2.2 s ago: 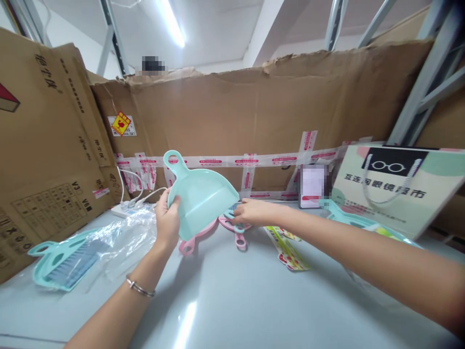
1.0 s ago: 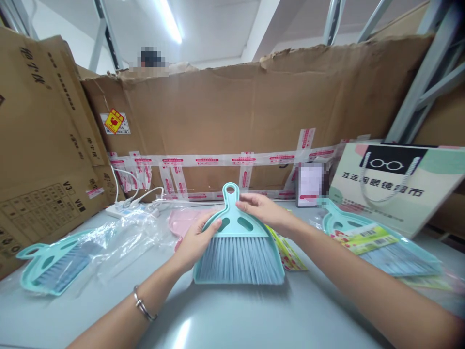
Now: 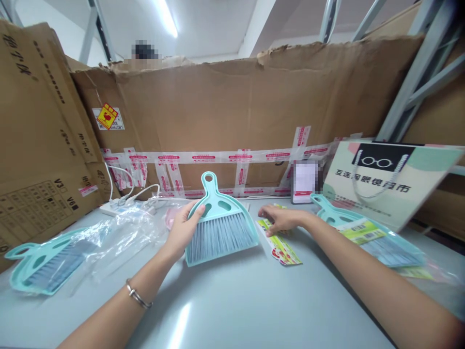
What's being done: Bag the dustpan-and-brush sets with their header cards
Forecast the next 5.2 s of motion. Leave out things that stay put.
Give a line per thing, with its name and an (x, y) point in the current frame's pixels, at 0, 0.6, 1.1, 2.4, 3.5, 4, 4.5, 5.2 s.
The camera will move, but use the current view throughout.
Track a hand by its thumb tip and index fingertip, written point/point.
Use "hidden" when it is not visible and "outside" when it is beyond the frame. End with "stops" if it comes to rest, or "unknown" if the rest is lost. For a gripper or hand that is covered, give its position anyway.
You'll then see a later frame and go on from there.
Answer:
teal dustpan: (219, 226) (216, 223) (213, 217) (237, 235) (235, 227) (247, 215) (235, 211) (245, 211)
teal brush with blue bristles: (218, 219) (215, 216) (210, 209) (231, 223) (231, 215) (243, 204) (232, 204) (243, 203)
yellow-green header card: (280, 246) (258, 204) (219, 223) (244, 234) (253, 224) (255, 216) (240, 212) (252, 212)
clear plastic bag: (151, 219) (151, 219) (151, 219) (167, 214) (228, 209) (246, 207) (235, 209) (246, 215)
left hand: (205, 205)/(208, 201) (201, 202)/(204, 201) (210, 212)/(199, 198) (158, 212)/(161, 215) (240, 247)/(247, 248) (243, 237)/(238, 222) (219, 218)/(221, 224) (212, 211)/(217, 221)
right hand: (270, 238)/(261, 220) (255, 207)/(254, 204) (227, 213)/(236, 210) (245, 229)/(243, 226) (244, 232)/(240, 224) (258, 216)/(255, 212) (254, 222)/(252, 215) (260, 220)/(264, 222)

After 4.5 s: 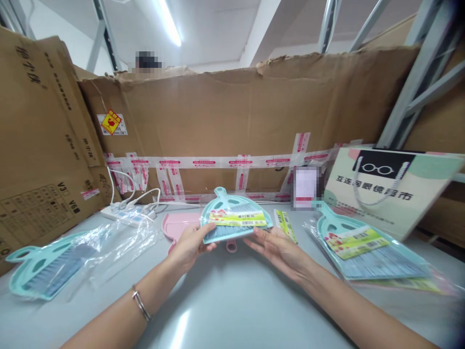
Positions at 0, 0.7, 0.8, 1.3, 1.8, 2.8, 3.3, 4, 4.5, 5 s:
teal dustpan: (234, 217) (245, 217) (245, 212) (232, 208) (232, 211) (235, 211) (271, 220) (363, 238) (357, 227) (351, 226)
teal brush with blue bristles: (231, 209) (242, 209) (243, 204) (230, 202) (230, 204) (233, 204) (269, 211) (360, 230) (351, 219) (349, 222)
yellow-green header card: (238, 219) (251, 219) (251, 215) (236, 210) (235, 219) (237, 222) (275, 234) (371, 251) (366, 243) (366, 240)
clear plastic bag: (234, 215) (245, 222) (245, 219) (232, 208) (232, 210) (235, 209) (271, 220) (363, 238) (357, 227) (351, 226)
pink dustpan: (178, 227) (178, 227) (178, 227) (178, 227) (178, 227) (178, 227) (178, 227) (178, 227) (178, 227) (187, 220)
left hand: (218, 223)/(220, 230) (211, 217)/(216, 227) (219, 233)/(215, 209) (220, 227)/(213, 223) (212, 222)/(208, 228) (211, 227)/(207, 209) (232, 241)/(224, 212) (228, 232)/(222, 213) (233, 248)/(240, 235) (208, 237)/(207, 242)
right hand: (254, 228)/(251, 221) (259, 226)/(264, 229) (260, 225)/(264, 228) (269, 234)/(256, 225) (262, 240)/(263, 237) (257, 223)/(251, 220) (300, 227)/(296, 218) (391, 242)/(396, 222) (336, 235)/(334, 214) (322, 219)/(312, 207)

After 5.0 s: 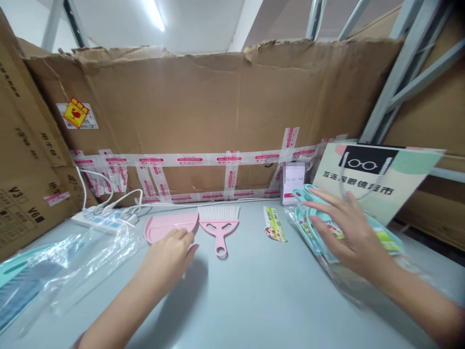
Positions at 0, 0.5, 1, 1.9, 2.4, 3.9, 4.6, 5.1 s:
pink dustpan: (169, 229) (189, 224) (216, 251) (171, 211) (207, 261) (214, 279) (208, 291) (205, 288)
pink brush with white bristles: (219, 222) (219, 222) (218, 221) (215, 220) (211, 249) (214, 265) (210, 273) (207, 270)
left hand: (194, 245)/(193, 250) (155, 214)/(167, 216) (186, 217)/(193, 204) (148, 199)/(147, 188) (193, 221)/(203, 217) (209, 238)/(214, 244) (207, 237)/(193, 258) (204, 234)/(192, 255)
right hand: (314, 221)/(303, 209) (259, 219)/(252, 209) (237, 237)/(236, 231) (215, 220)/(218, 226) (200, 210)/(204, 206) (208, 230)/(208, 233) (201, 238)/(203, 240) (216, 236)/(204, 229)

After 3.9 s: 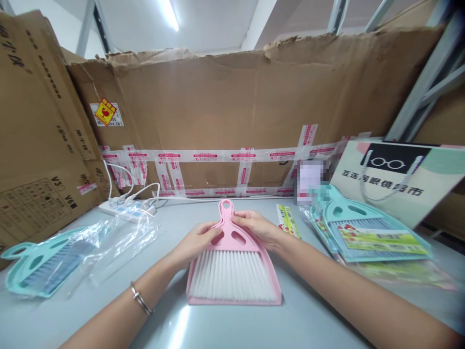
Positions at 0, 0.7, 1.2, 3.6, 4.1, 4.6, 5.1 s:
pink dustpan: (233, 262) (229, 271) (225, 269) (228, 232) (216, 213) (219, 213) (238, 230)
pink brush with white bristles: (231, 252) (227, 258) (223, 256) (225, 222) (210, 206) (214, 205) (234, 221)
yellow-green header card: (287, 221) (287, 221) (287, 221) (235, 239) (219, 215) (222, 217) (240, 234)
left hand: (226, 227)/(230, 233) (225, 225)/(211, 244) (222, 223)/(210, 242) (230, 233)/(219, 212) (214, 214)/(205, 200) (215, 214)/(206, 199) (231, 230)/(219, 207)
right hand: (226, 219)/(224, 222) (220, 226)/(220, 229) (232, 226)/(220, 219) unknown

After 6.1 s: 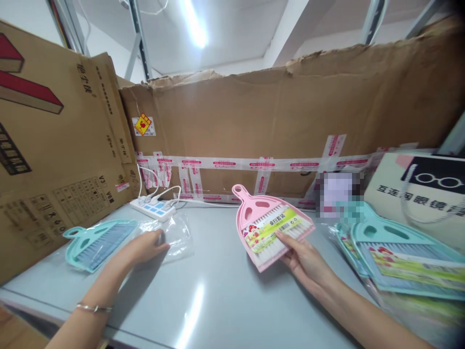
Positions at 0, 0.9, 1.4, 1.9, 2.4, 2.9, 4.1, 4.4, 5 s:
pink dustpan: (270, 229) (266, 251) (260, 246) (272, 231) (261, 230) (264, 228) (257, 226) (264, 228) (261, 227)
pink brush with white bristles: (264, 218) (257, 241) (254, 231) (267, 220) (258, 220) (262, 222) (257, 221) (264, 219) (260, 219)
yellow-green header card: (272, 232) (271, 246) (266, 244) (276, 233) (261, 226) (265, 227) (255, 227) (261, 222) (260, 228)
clear plastic bag: (166, 239) (212, 209) (243, 215) (268, 218) (260, 219) (265, 226) (256, 228) (265, 226) (264, 227)
left hand: (166, 243)/(165, 235) (219, 209)/(219, 209) (256, 238)/(260, 240) (253, 229)/(230, 206) (250, 232)/(247, 227) (250, 243)/(248, 230) (243, 246)/(238, 222) (244, 231)/(234, 236) (243, 228)/(236, 215)
right hand: (275, 231)/(276, 225) (277, 242)/(268, 237) (267, 244)/(261, 241) (279, 236)/(279, 228) (285, 230)/(288, 234) (286, 234)/(283, 230) (282, 246)/(277, 251) (281, 236)/(291, 220) (281, 234)/(276, 223)

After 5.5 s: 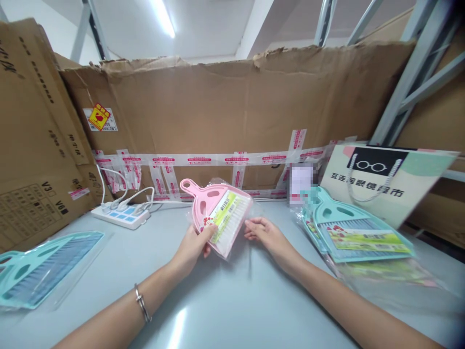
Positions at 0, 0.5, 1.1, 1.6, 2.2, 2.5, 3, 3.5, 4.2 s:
pink dustpan: (220, 216) (219, 232) (237, 240) (285, 188) (229, 238) (203, 219) (157, 249) (169, 244) (175, 236)
pink brush with white bristles: (216, 209) (212, 225) (229, 236) (279, 184) (226, 234) (215, 223) (229, 244) (218, 228) (223, 227)
yellow-green header card: (224, 216) (221, 242) (247, 248) (265, 226) stops
clear plastic bag: (224, 216) (214, 219) (178, 228) (105, 234) stops
left hand: (220, 225)/(215, 228) (186, 202)/(193, 208) (166, 205)/(166, 213) (163, 195)/(158, 183) (203, 225)/(203, 208) (180, 208)/(178, 194) (161, 209)/(167, 212) (170, 212)/(170, 204) (169, 218)/(176, 207)
right hand: (246, 223)/(246, 226) (236, 234)/(235, 229) (254, 229)/(248, 224) (301, 195)/(300, 190) (240, 224)/(242, 200) (219, 214)/(220, 210) (221, 225)/(226, 229) (220, 222)/(223, 218) (279, 209)/(280, 210)

